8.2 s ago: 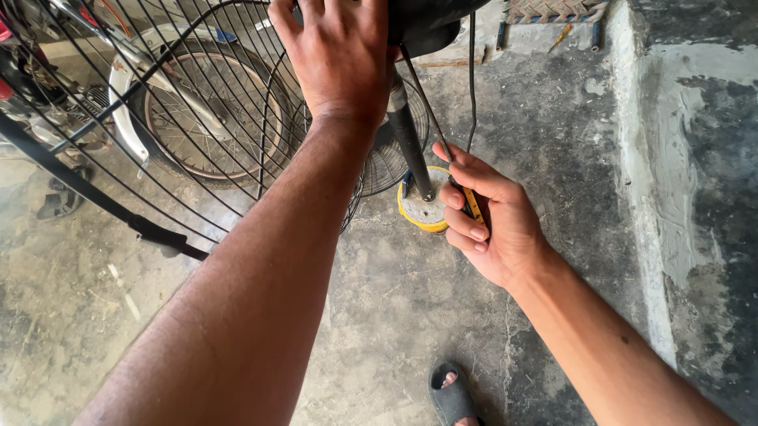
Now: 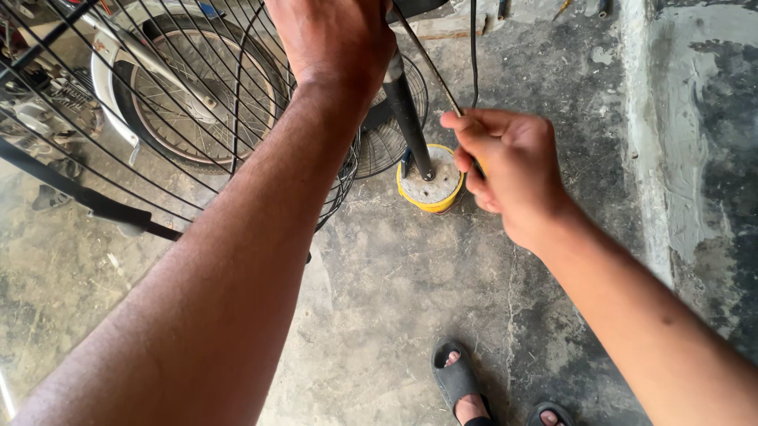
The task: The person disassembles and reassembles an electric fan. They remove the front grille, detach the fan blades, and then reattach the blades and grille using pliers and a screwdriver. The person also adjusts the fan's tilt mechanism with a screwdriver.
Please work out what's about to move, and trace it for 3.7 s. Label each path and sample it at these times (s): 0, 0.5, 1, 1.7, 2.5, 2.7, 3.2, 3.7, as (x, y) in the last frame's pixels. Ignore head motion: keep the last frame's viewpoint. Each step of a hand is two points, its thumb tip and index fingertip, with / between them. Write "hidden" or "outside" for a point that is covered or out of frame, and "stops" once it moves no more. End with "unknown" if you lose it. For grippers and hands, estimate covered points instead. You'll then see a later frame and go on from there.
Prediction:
yellow and black screwdriver: (461, 118) (470, 122) (465, 119) (462, 131) (452, 140) (451, 139) (455, 138) (458, 141)
black pedestal fan with wire grille: hidden (224, 79) (232, 82) (249, 89) (256, 97) (257, 95) (257, 95) (251, 96)
right hand: (460, 124)/(443, 119) (469, 132)/(449, 125) (463, 124)/(443, 119) (469, 131)/(443, 129) (443, 159)/(440, 137) (453, 164)/(447, 144) (453, 165)/(453, 142) (465, 166)/(456, 155)

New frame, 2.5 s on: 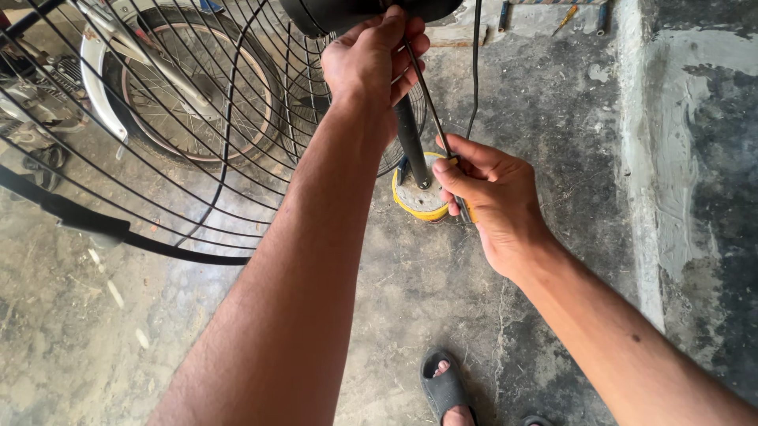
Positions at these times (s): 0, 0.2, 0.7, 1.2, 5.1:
right hand: (437, 166)/(435, 143) (446, 171)/(441, 150) (446, 172)/(447, 149) (459, 173)/(450, 162) (439, 137)/(428, 121)

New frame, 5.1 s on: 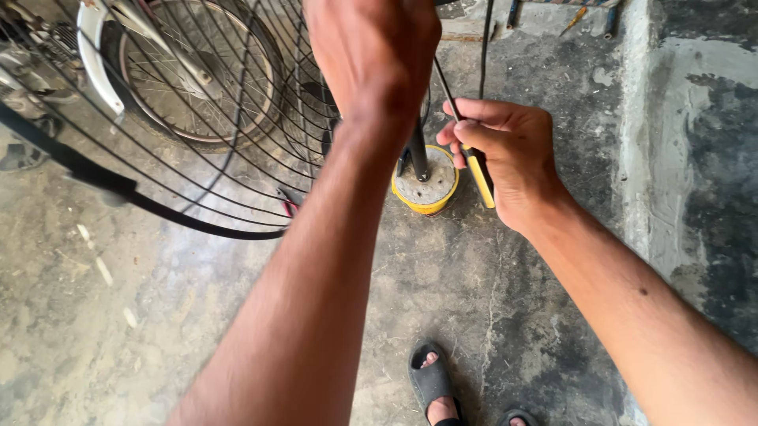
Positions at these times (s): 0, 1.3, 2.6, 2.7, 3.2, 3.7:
yellow and black screwdriver: (463, 128) (480, 134) (516, 128) stops
right hand: (458, 126)/(448, 110) (479, 141)/(468, 145) (485, 136)/(477, 143) stops

